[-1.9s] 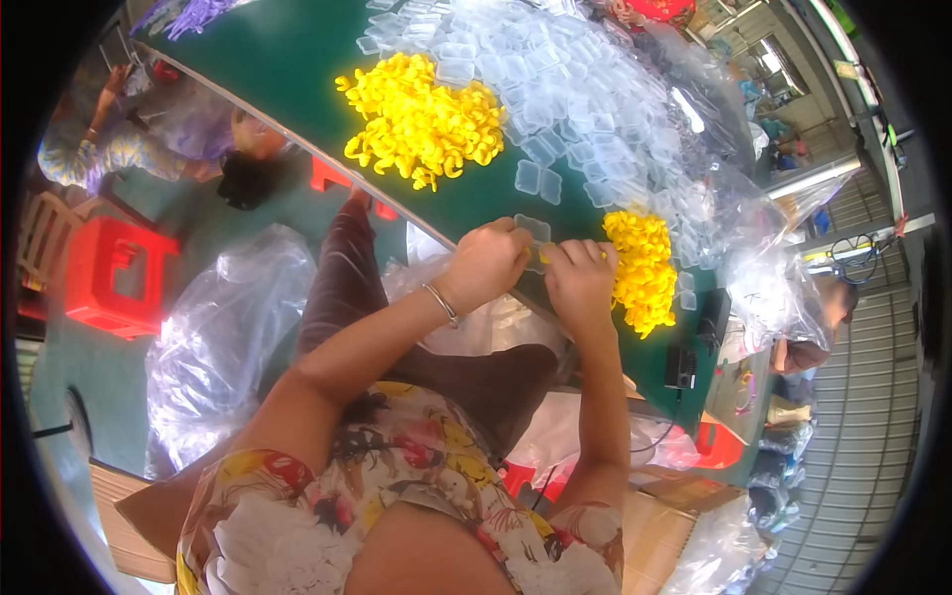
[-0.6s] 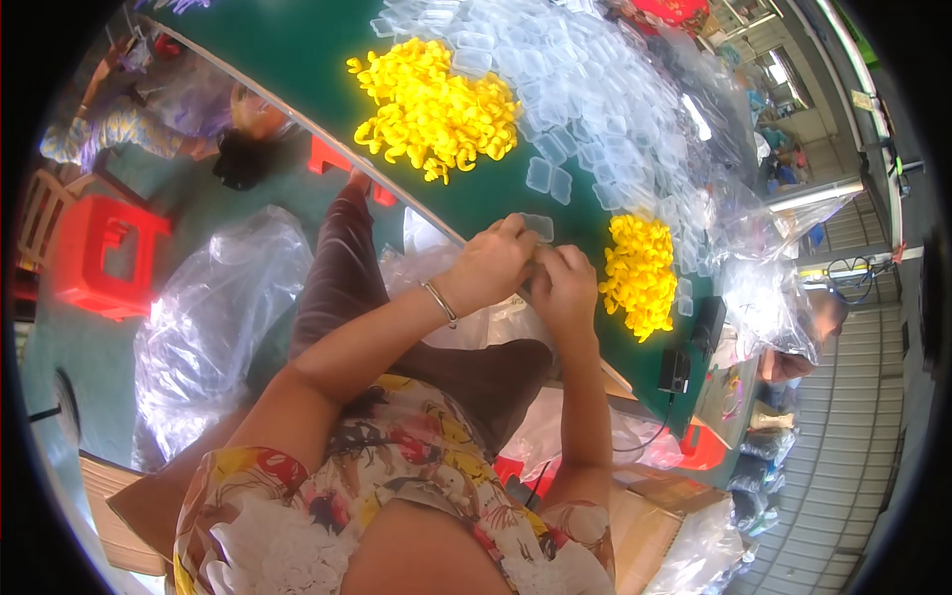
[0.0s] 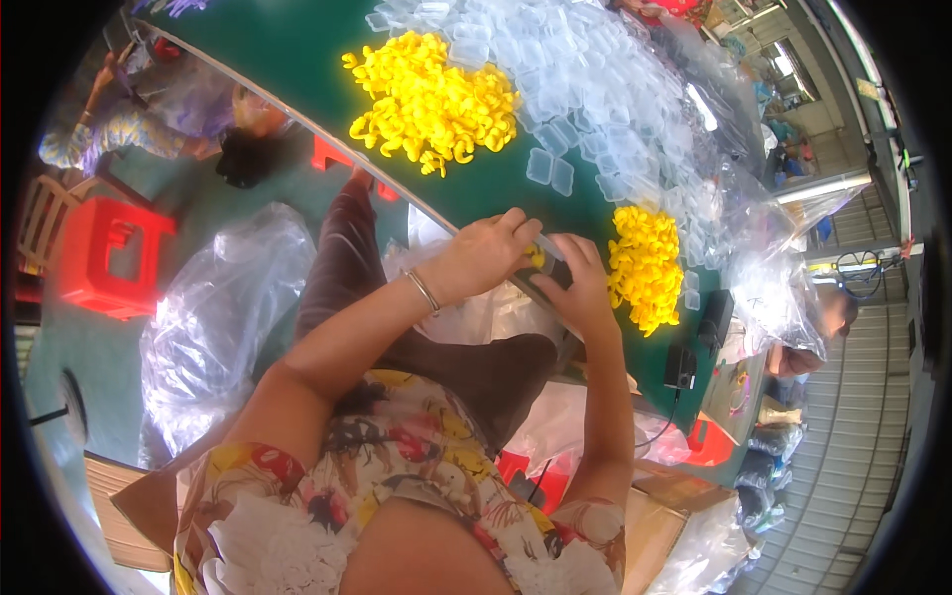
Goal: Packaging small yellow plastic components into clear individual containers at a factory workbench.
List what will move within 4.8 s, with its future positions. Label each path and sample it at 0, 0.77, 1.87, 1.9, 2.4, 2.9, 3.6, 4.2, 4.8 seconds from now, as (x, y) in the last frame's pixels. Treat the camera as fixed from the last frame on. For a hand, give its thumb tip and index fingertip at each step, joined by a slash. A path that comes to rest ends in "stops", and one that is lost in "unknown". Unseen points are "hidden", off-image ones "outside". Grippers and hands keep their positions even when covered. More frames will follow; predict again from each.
clear hinged plastic case: (550, 171) (553, 184) (535, 231) (534, 230) (536, 246) (524, 267) hidden hidden hidden
clear hinged plastic case: (556, 137) (556, 137) (556, 137) (556, 137) (556, 137) (556, 137) (538, 213) (534, 234) (534, 234)
curved yellow plastic piece: hidden hidden hidden hidden hidden hidden hidden (480, 189) (525, 242)
left hand: (525, 262)/(536, 229) (447, 188)/(448, 175) (524, 246)/(524, 239) (523, 247)/(524, 238) (523, 263)/(524, 234) (514, 269)/(500, 258) (441, 168)/(439, 159) (470, 186)/(475, 177) (521, 242)/(526, 232)
right hand: (544, 262)/(554, 241) (556, 196)/(565, 178) (550, 261)/(539, 248) (550, 261)/(539, 246) (542, 253)/(550, 233) (551, 175)/(565, 150) (539, 228)/(535, 212) (622, 240)/(617, 235) (626, 235)/(620, 226)

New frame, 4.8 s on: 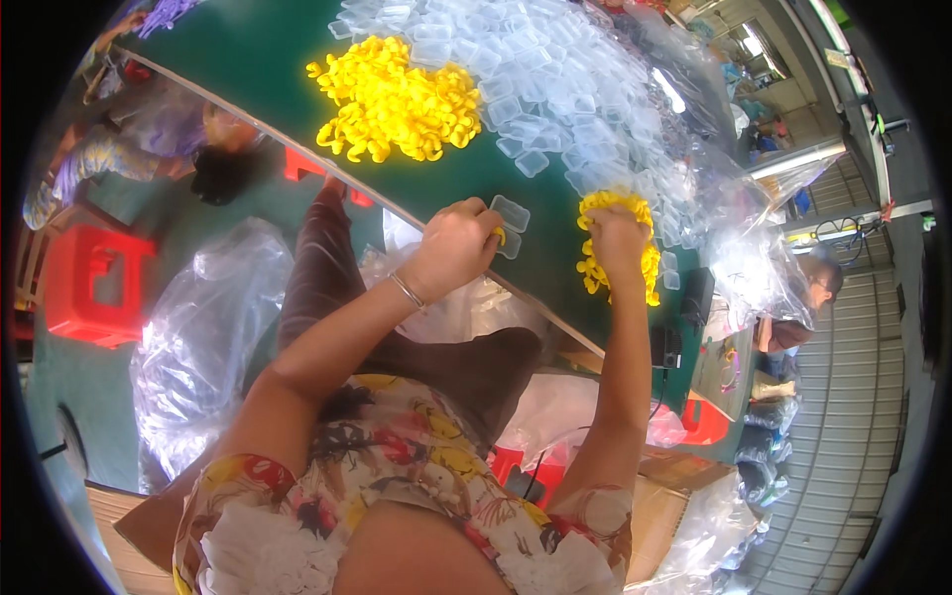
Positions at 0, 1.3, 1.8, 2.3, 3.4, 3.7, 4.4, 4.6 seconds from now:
clear hinged plastic case: (507, 226) (510, 234) (503, 246) hidden hidden hidden hidden hidden
clear hinged plastic case: hidden (533, 158) (533, 158) (533, 181) (525, 224) (527, 221) (529, 237) (535, 240)
curved yellow plastic piece: hidden hidden hidden hidden (557, 247) (526, 231) (533, 249) hidden
left hand: (494, 236)/(498, 225) (498, 257)/(504, 217) (496, 252)/(483, 245) (439, 184)/(441, 169) (514, 217)/(513, 216) (513, 226)/(509, 218) (521, 252)/(525, 217) (521, 248)/(522, 225)
right hand: (600, 221)/(594, 212) (522, 234)/(528, 210) (508, 223)/(510, 208) (536, 186)/(547, 168) (558, 253)/(562, 245) (534, 233)/(538, 227) (538, 234)/(543, 214) (529, 254)/(537, 228)

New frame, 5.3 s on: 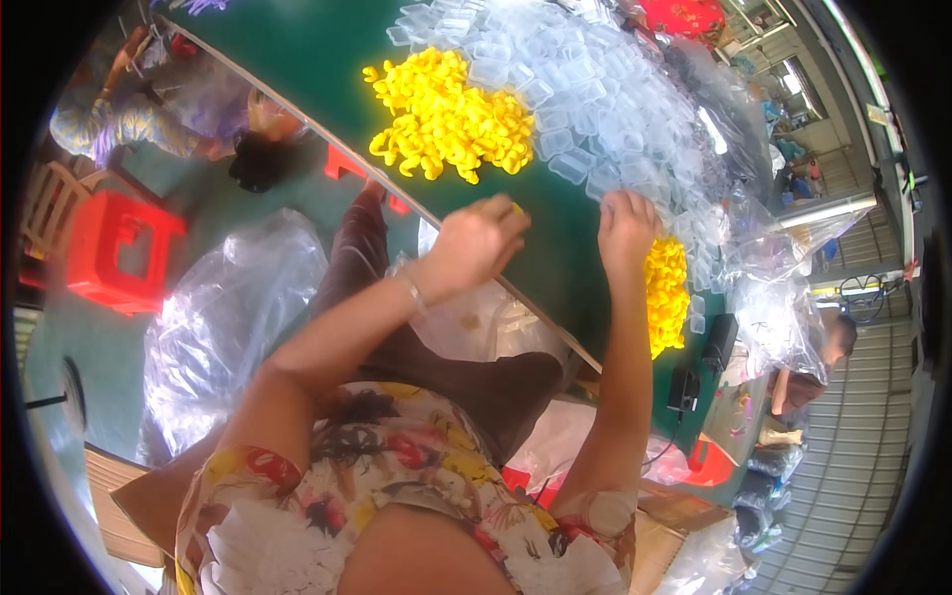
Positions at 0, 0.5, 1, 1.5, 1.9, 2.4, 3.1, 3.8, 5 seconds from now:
clear hinged plastic case: (604, 186) (560, 265) (560, 265) (561, 264) (558, 269) (558, 267) (520, 264) hidden hidden
clear hinged plastic case: (573, 165) (573, 165) (573, 165) (573, 165) (573, 165) (573, 165) (573, 165) (559, 249) (558, 250)
curved yellow plastic piece: (516, 210) (522, 224) (527, 236) (557, 265) (546, 270) (544, 273) hidden hidden hidden
curved yellow plastic piece: hidden hidden hidden (594, 260) (561, 284) (556, 286) hidden hidden hidden
left hand: (518, 251)/(521, 234) (514, 218)/(511, 208) (522, 235)/(522, 230) (552, 269)/(554, 258) (541, 284)/(553, 250) (536, 292)/(555, 255) (523, 253)/(511, 251) (501, 163)/(503, 162) (538, 240)/(543, 230)
right hand: (603, 206)/(605, 201) (612, 266)/(617, 259) (630, 253)/(628, 246) (599, 269)/(601, 254) (576, 282)/(572, 277) (576, 272)/(581, 256) (538, 242)/(531, 239) (567, 270)/(568, 264) (632, 229)/(632, 224)

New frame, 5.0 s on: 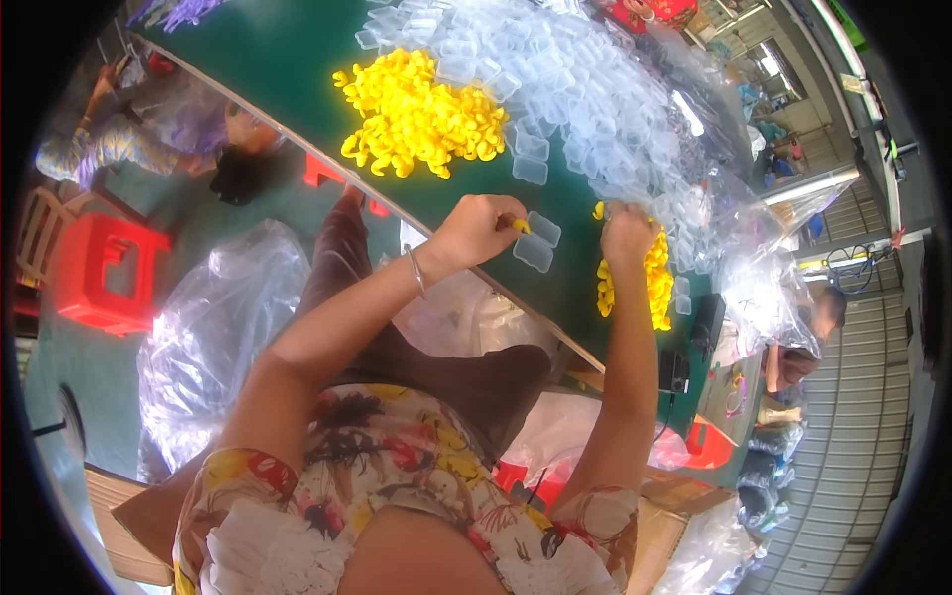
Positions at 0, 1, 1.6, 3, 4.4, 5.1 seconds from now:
clear hinged plastic case: (531, 159) (531, 159) (531, 159) (523, 235) (527, 246) (514, 286)
curved yellow plastic piece: (522, 226) (536, 250) (528, 255) hidden hidden hidden
curved yellow plastic piece: hidden hidden hidden (589, 227) (526, 266) hidden
left hand: (517, 232)/(522, 221) (530, 260)/(535, 237) (522, 266)/(532, 236) (443, 179)/(447, 175) (507, 272)/(516, 237) (506, 291)/(491, 280)
right hand: (614, 217)/(613, 212) (562, 249)/(553, 242) (554, 236)/(555, 220) (526, 249)/(531, 229) (538, 250)/(546, 230) (521, 190)/(525, 174)

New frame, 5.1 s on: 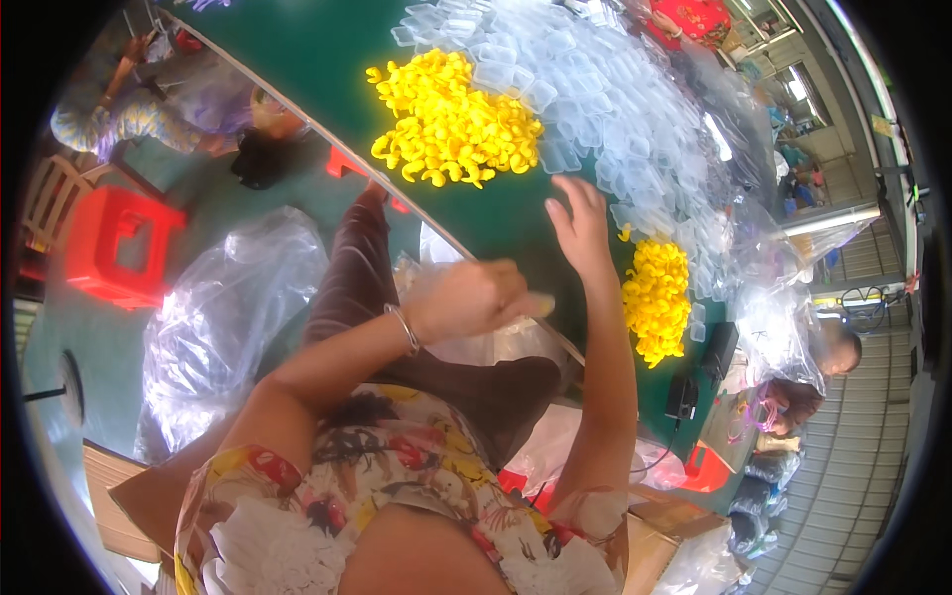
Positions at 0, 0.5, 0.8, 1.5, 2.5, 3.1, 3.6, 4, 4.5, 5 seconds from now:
clear hinged plastic case: (559, 155) (559, 231) (556, 251) (556, 251) (558, 256) (543, 294) hidden hidden hidden hidden
clear hinged plastic case: hidden hidden hidden hidden hidden hidden (570, 235) (551, 247) stops
curved yellow plastic piece: hidden hidden hidden (611, 212) (556, 273) hidden hidden hidden hidden hidden
curved yellow plastic piece: hidden hidden hidden hidden hidden hidden hidden hidden (514, 233) (494, 235)
left hand: (528, 306)/(513, 294) (445, 187)/(445, 176) (503, 227)/(500, 222) (535, 245)/(529, 235) (543, 276)/(550, 237) (539, 298)/(520, 290) (490, 210)/(489, 201) (508, 198)/(508, 191) (506, 224)/(506, 221) (486, 232)/(492, 226)
right hand: (549, 205)/(554, 188) (550, 262)/(559, 259) (613, 242)/(618, 240) (615, 224)/(622, 214) (568, 251)/(577, 238) (593, 235)/(600, 224) (572, 253)/(578, 249) (577, 267)/(584, 259) (634, 247)/(644, 234) (612, 241)/(614, 241)

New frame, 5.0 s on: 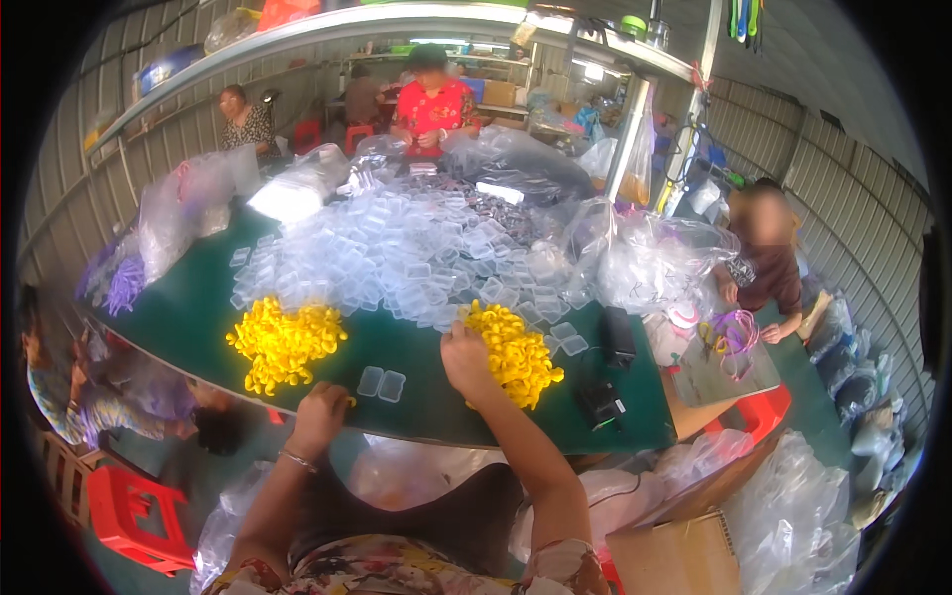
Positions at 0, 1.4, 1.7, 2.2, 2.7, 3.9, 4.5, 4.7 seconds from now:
clear hinged plastic case: hidden hidden hidden hidden hidden (405, 356) (393, 395) (393, 395)
curved yellow plastic piece: (351, 400) (377, 376) (377, 383) (378, 388) (376, 396) hidden hidden hidden
curved yellow plastic piece: hidden hidden hidden hidden hidden hidden (367, 386) (389, 398)
curved yellow plastic piece: hidden hidden hidden hidden hidden (439, 402) (433, 400) (411, 397)
left hand: (344, 401)/(345, 395) (378, 382)/(371, 377) (380, 386)/(368, 374) (384, 398)/(370, 381) (380, 399)/(367, 379) (316, 379)/(319, 372) (356, 387)/(357, 382) (381, 401)/(379, 393)
right hand: (448, 344)/(451, 343) (399, 366)/(398, 361) (390, 367)/(391, 364) (388, 378)/(387, 373) (389, 389)/(381, 375) (418, 336)/(412, 330) (428, 406)/(421, 393) (411, 402)/(410, 391)

